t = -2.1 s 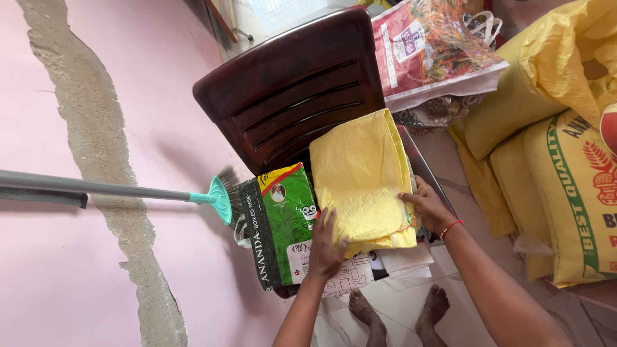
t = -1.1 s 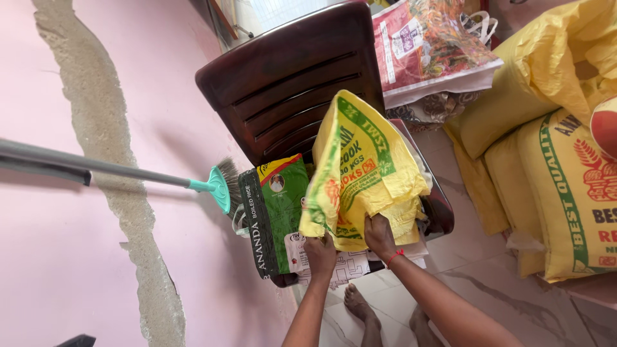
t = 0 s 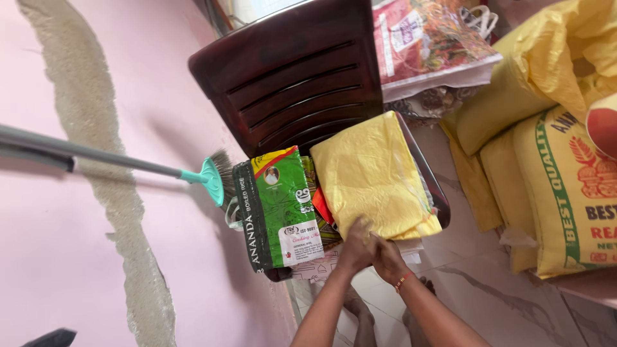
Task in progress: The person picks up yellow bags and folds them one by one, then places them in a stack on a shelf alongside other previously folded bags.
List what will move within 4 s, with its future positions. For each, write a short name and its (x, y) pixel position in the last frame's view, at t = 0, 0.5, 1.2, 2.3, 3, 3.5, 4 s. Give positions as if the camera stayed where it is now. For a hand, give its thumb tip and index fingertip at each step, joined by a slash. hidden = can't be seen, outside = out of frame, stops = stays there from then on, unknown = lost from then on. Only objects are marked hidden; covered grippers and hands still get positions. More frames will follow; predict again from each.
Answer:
large folded yellow sack: (372, 177) (358, 182) (301, 208) (293, 231) (292, 230) (331, 262) outside
left hand: (373, 234)/(367, 218) (339, 193)/(325, 186) (246, 221)/(228, 218) (236, 215)/(232, 224) (235, 220)/(241, 214) (321, 261)/(329, 246) outside
right hand: (375, 236)/(368, 233) (383, 232)/(370, 230) (345, 230)/(346, 229) (335, 205)/(339, 214) (336, 210)/(343, 208) (403, 263)/(459, 201) outside/(592, 342)

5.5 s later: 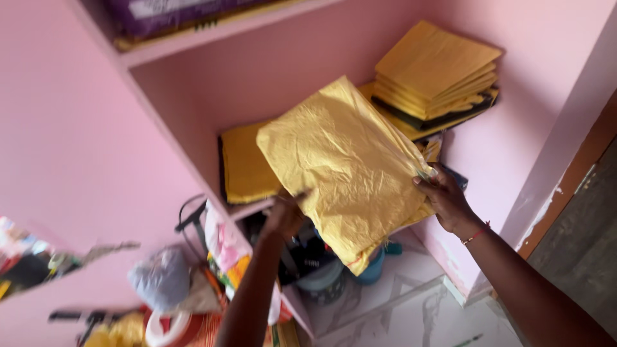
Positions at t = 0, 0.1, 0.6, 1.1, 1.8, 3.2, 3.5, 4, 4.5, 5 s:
large folded yellow sack: (345, 172) (352, 156) (350, 100) (352, 109) (346, 114) (353, 114) (354, 119) (362, 112) (371, 108) (377, 92)
stack of folded yellow bags: (436, 69) (436, 69) (436, 69) (436, 69) (436, 69) (436, 69) (436, 69) (433, 63) (435, 64) (442, 59)
left hand: (302, 182)/(303, 174) (322, 183)/(314, 171) (326, 129)/(300, 111) (351, 163)/(323, 148) (357, 167)/(320, 147) (340, 151)/(322, 151) (318, 150)/(300, 151) (328, 143)/(316, 137) (333, 146)/(323, 128) (353, 107)/(350, 112)
right hand: (416, 178)/(416, 168) (417, 163)/(418, 155) (397, 116)/(404, 106) (381, 129)/(379, 105) (308, 144)/(308, 128) (359, 132)/(358, 127) (371, 116)/(370, 107) (410, 106)/(398, 87) (408, 100)/(403, 103) (416, 101)/(410, 95)

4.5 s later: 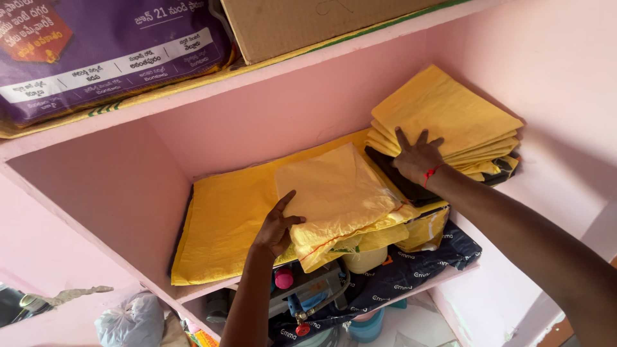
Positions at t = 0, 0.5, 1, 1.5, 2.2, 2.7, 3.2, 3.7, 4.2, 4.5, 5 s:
large folded yellow sack: (335, 200) (345, 181) (345, 181) (345, 181) (345, 181) (345, 181) (361, 232) (390, 174) (443, 178) (443, 178) (450, 167)
stack of folded yellow bags: (445, 120) (457, 114) (432, 119) (432, 103) (343, 165) (338, 175) (338, 168) (371, 98) (424, 117) (420, 118) (416, 112)
left hand: (303, 220)/(297, 193) (336, 168)/(335, 171) (396, 132)/(385, 145) (413, 125)/(406, 123) (309, 184)/(313, 190) (320, 193)/(295, 203) (314, 183)/(311, 184) (331, 115)/(329, 111) (395, 140)/(381, 143) (396, 137)/(372, 144) (408, 153)/(380, 151)
right hand: (405, 167)/(400, 167) (414, 169)/(409, 159) (430, 134)/(435, 125) (437, 126)/(447, 97) (362, 170)/(360, 148) (365, 171)/(364, 157) (362, 168)/(365, 147) (400, 100)/(405, 79) (449, 115)/(443, 86) (421, 119)/(423, 92) (415, 120)/(430, 108)

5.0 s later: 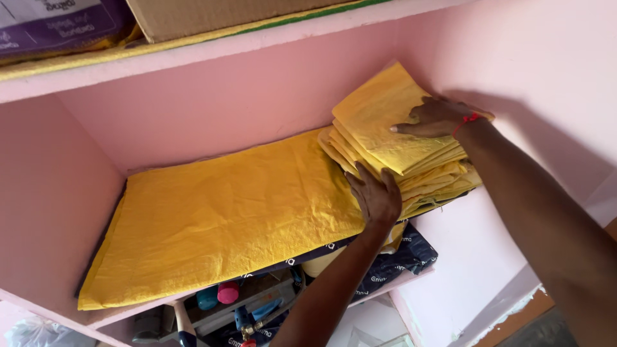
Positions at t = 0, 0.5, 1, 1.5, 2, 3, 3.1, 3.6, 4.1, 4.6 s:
large folded yellow sack: (432, 196) (419, 205) (416, 205) (416, 207) (416, 207) (416, 207) (416, 207) (416, 207) hidden hidden
stack of folded yellow bags: (400, 127) (403, 133) (397, 132) (409, 121) (420, 137) (420, 137) (420, 137) (420, 137) (420, 137) hidden
left hand: (385, 170)/(354, 163) (362, 145)/(335, 142) (352, 144)/(335, 146) (380, 128)/(363, 108) (408, 129)/(392, 109) (375, 137)/(366, 119) (364, 151)/(352, 126) (230, 271)/(191, 233) outside unknown
right hand: (396, 132)/(414, 118) (399, 139)/(414, 112) (392, 147)/(402, 122) (398, 133)/(411, 101) (389, 161)/(408, 128) (398, 152)/(412, 127) (407, 147)/(417, 127) (420, 193)/(438, 157) outside outside

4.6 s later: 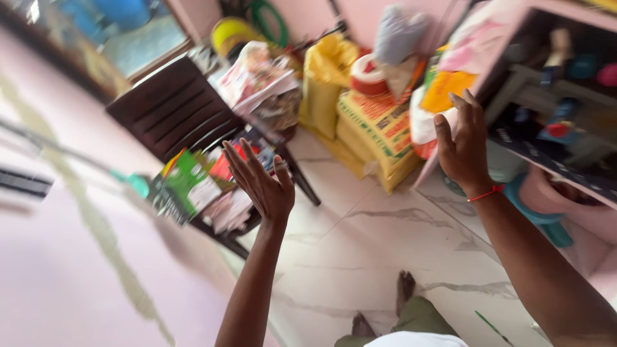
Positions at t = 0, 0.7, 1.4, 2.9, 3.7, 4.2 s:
folded red bag: (226, 164) (226, 164) (226, 164) (234, 158) (222, 152) (176, 175)
folded blue printed bag: hidden (259, 147) (259, 147) (259, 147) (255, 154) (257, 160)
left hand: (276, 157)/(240, 139) (227, 198)/(192, 196) (199, 200)/(174, 199) (251, 183)/(245, 171) (219, 170)/(214, 164) (200, 189)/(199, 183)
right hand: (438, 118)/(451, 95) (327, 120)/(327, 101) (267, 123)/(264, 109) (274, 146)/(275, 139) (277, 166)/(284, 162) (277, 167)/(285, 164)

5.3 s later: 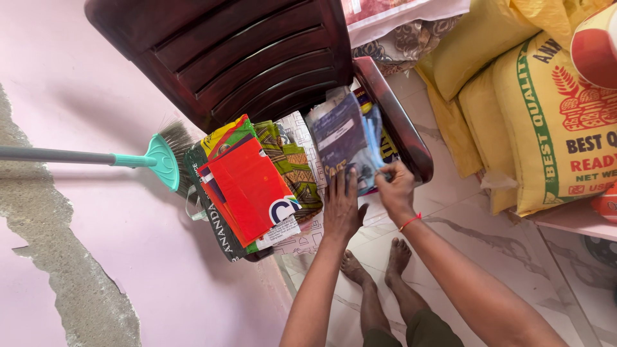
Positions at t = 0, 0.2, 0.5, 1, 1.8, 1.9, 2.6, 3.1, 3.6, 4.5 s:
folded red bag: (249, 190) (249, 190) (249, 190) (249, 190) (249, 190) (249, 190) (250, 179) (223, 187) (240, 191) (242, 205)
folded blue printed bag: (345, 140) (335, 143) (294, 138) (267, 152) (337, 143) (342, 139) (323, 138) (269, 165) (282, 158) (269, 180)
left hand: (366, 205)/(350, 169) (352, 189)/(325, 166) (306, 194)/(290, 171) (289, 203)/(280, 186) (372, 182)/(350, 151) (374, 185)/(350, 149) (261, 195)/(231, 193) (257, 207)/(247, 201) (250, 207)/(245, 205) (283, 186)/(296, 182)
right hand: (375, 174)/(379, 171) (350, 190)/(350, 183) (360, 181)/(361, 173) (371, 166)/(375, 169) (379, 165)/(372, 157) (374, 173)/(367, 153) (361, 156)/(360, 134) (303, 182)/(304, 186) (325, 175)/(323, 168) (305, 214)/(288, 192)

